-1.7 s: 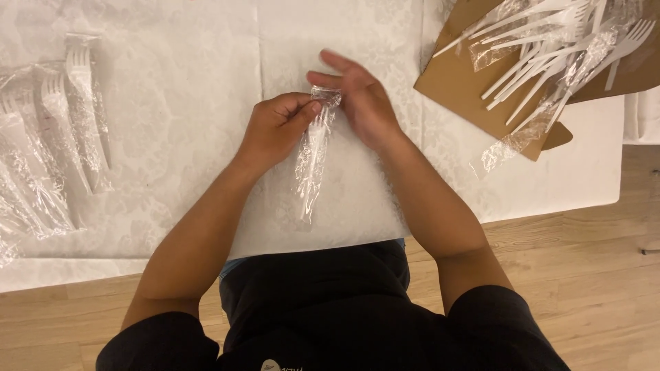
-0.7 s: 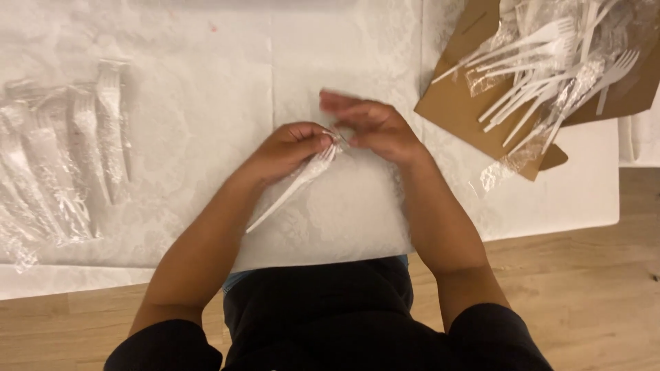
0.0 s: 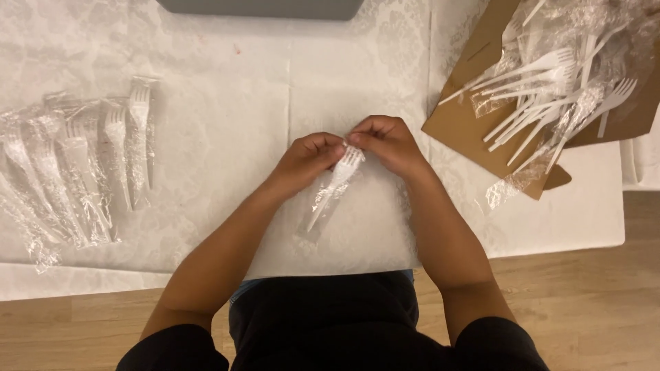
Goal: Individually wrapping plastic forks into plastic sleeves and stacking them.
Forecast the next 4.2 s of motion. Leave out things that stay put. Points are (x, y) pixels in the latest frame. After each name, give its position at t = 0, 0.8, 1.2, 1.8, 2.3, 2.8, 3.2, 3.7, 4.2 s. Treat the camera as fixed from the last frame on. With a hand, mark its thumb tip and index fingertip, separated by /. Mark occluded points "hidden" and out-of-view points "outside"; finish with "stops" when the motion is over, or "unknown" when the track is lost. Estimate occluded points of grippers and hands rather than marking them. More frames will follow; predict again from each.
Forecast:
white plastic fork in clear sleeve: (332, 189) (338, 177) (338, 176) (263, 140) (26, 211) hidden hidden hidden hidden
clear plastic sleeve: hidden hidden hidden hidden hidden hidden (607, 43) (473, 81) (336, 120)
left hand: (344, 147)/(347, 147) (343, 140)/(344, 145) (340, 138)/(342, 142) (256, 125)/(257, 120) (3, 173)/(5, 185) (133, 120)/(132, 112) (341, 133)/(345, 120) (330, 130)/(336, 125) (300, 107)/(316, 96)
right hand: (348, 139)/(347, 136) (348, 113)/(337, 120) (343, 120)/(336, 121) (403, 84)/(388, 70) (380, 101)/(372, 91) (398, 93)/(402, 73) (582, 47)/(608, 13) outside (319, 137)/(316, 160)

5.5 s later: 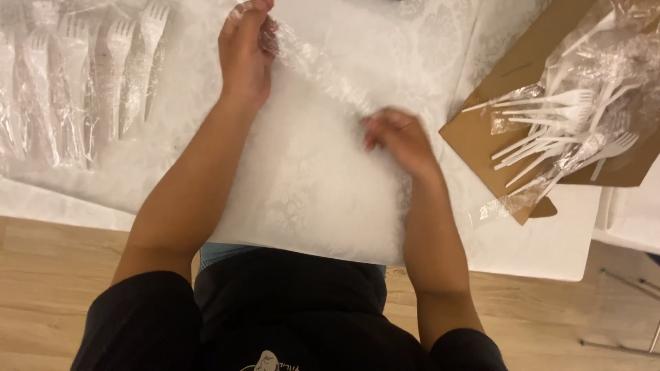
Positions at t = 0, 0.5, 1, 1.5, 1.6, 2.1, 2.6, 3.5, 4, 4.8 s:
clear plastic sleeve: (315, 67) (421, 110) (351, 69) (317, 48) (314, 49) (302, 71) (314, 72) (315, 81) (322, 75) (317, 73)
left hand: (266, 10)/(268, 7) (363, 115)/(364, 113) (350, 84)/(355, 85) (356, 92)/(370, 90) (358, 96)/(369, 91) (262, 6)/(289, 12) outside/(283, 5) (365, 98)/(376, 99) (346, 77)/(369, 80) (264, 10)/(286, 9)
right hand: (372, 119)/(368, 128) (473, 89)/(470, 93) (383, 110)/(378, 94) (347, 127)/(345, 131) (350, 121)/(348, 134) (361, 122)/(360, 138) (364, 118)/(357, 126) (369, 111)/(356, 98) (369, 128)/(377, 90) (370, 117)/(366, 129)

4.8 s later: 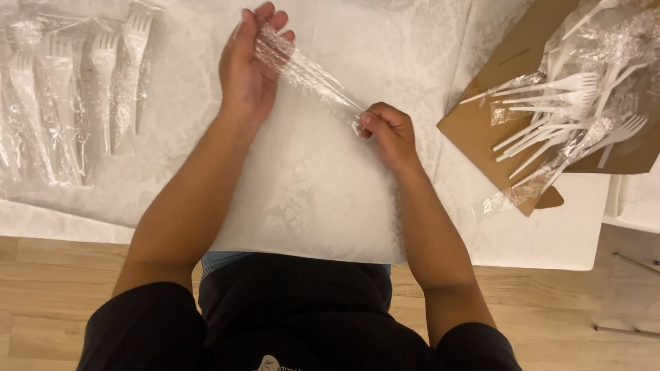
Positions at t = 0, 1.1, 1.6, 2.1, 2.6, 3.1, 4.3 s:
clear plastic sleeve: (307, 74) (286, 64) (357, 65) (299, 70) (297, 84) (301, 90) (294, 118)
left hand: (247, 14)/(272, 10) (206, 1)/(241, 4) (320, 80)/(345, 75) (335, 77)/(353, 79) (237, 11)/(265, 7) (307, 46)/(311, 58) (319, 60)/(321, 63)
right hand: (365, 116)/(362, 128) (378, 113)/(370, 120) (388, 105)/(382, 98) (348, 116)/(346, 127) (345, 158)/(375, 162) (556, 104)/(575, 95) (567, 189)/(570, 171)

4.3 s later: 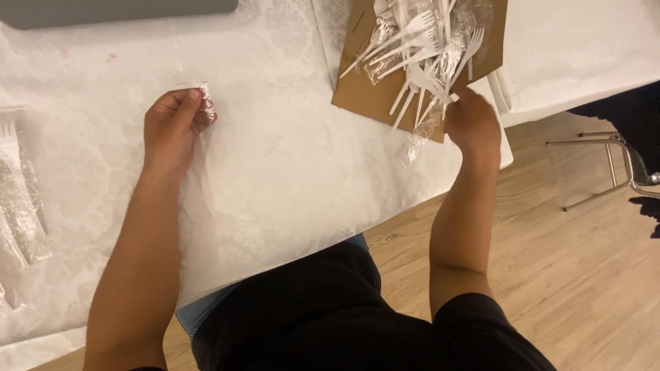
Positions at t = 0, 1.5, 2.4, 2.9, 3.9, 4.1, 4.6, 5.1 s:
clear plastic sleeve: (200, 149) (258, 181) (258, 181) (241, 91) (184, 119) (183, 124) (184, 134) (196, 108)
white plastic fork: (438, 91) (294, 58) (285, 95) (294, 74) (220, 113) (214, 119) (203, 131) (206, 107)
left hand: (195, 90)/(200, 92) (263, 124)/(260, 125) (273, 136)/(277, 135) (245, 110)/(240, 92) (231, 102)/(237, 90) (234, 105)/(241, 91) (236, 99)/(254, 103) (217, 95)/(240, 106)
right hand: (451, 105)/(448, 91) (300, 76)/(281, 74) (298, 78)/(295, 72) (312, 69)/(320, 71) (268, 110)/(270, 99) (265, 114)/(265, 104) (260, 123)/(255, 111) (273, 108)/(272, 101)

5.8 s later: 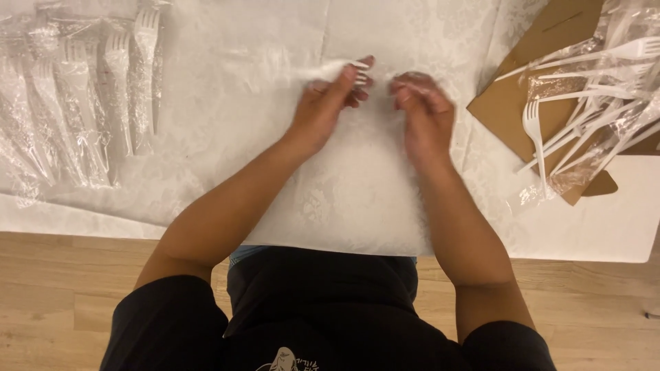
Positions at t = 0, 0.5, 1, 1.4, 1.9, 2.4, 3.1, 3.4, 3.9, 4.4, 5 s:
clear plastic sleeve: (325, 72) (389, 106) (360, 102) (332, 99) (368, 120) (360, 143) (361, 147) (362, 148) (339, 157) (360, 142) (369, 125)
white plastic fork: (322, 72) (373, 112) (360, 104) (343, 119) (358, 142) (360, 148) (358, 153) (359, 154) (337, 159) (360, 142) (369, 127)
left hand: (355, 66)/(374, 84) (383, 106)/(386, 85) (367, 81)/(372, 77) (302, 33)/(323, 46) (366, 92)/(367, 104) (376, 98)/(378, 105) (381, 109)/(379, 118) (382, 113)/(381, 120) (380, 121)/(376, 128) (387, 111)/(389, 110) (381, 106)/(385, 105)
right hand: (402, 90)/(399, 86) (422, 83)/(420, 86) (346, 134)/(346, 134) (344, 157)/(342, 155) (389, 93)/(395, 68) (402, 93)/(394, 80) (395, 87)/(385, 74) (404, 88)/(395, 70) (391, 128)/(385, 101) (397, 95)/(392, 87) (428, 80)/(423, 62)

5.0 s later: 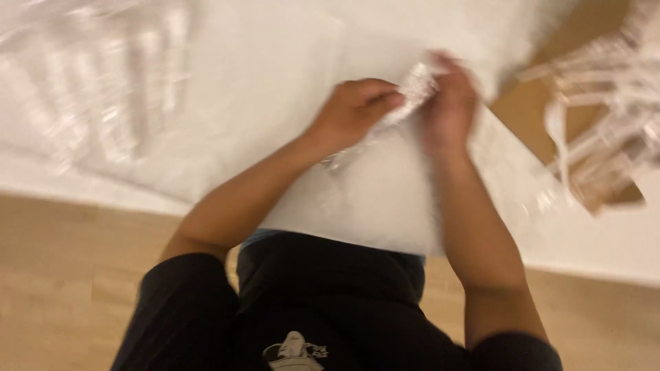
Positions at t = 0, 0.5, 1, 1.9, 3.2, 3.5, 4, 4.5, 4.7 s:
clear plastic sleeve: (382, 118) (102, 84) hidden hidden hidden hidden hidden hidden hidden
white plastic fork: (382, 121) (103, 88) hidden hidden hidden hidden hidden hidden hidden
clear plastic sleeve: hidden hidden hidden (582, 213) (346, 103) (370, 85) (345, 91) (367, 85) (351, 79)
left hand: (395, 98)/(398, 98) (124, 30)/(115, 30) (150, 17)/(135, 3) (390, 118)/(402, 106) (320, 32)/(327, 51) (352, 48)/(349, 99) unknown
right hand: (445, 74)/(440, 55) (434, 60)/(437, 44) (465, 98)/(472, 68) (574, 205)/(585, 191) (354, 123)/(355, 128) (374, 92)/(373, 108) (357, 116)/(372, 139) (373, 101)/(370, 121) (367, 106)/(367, 124)

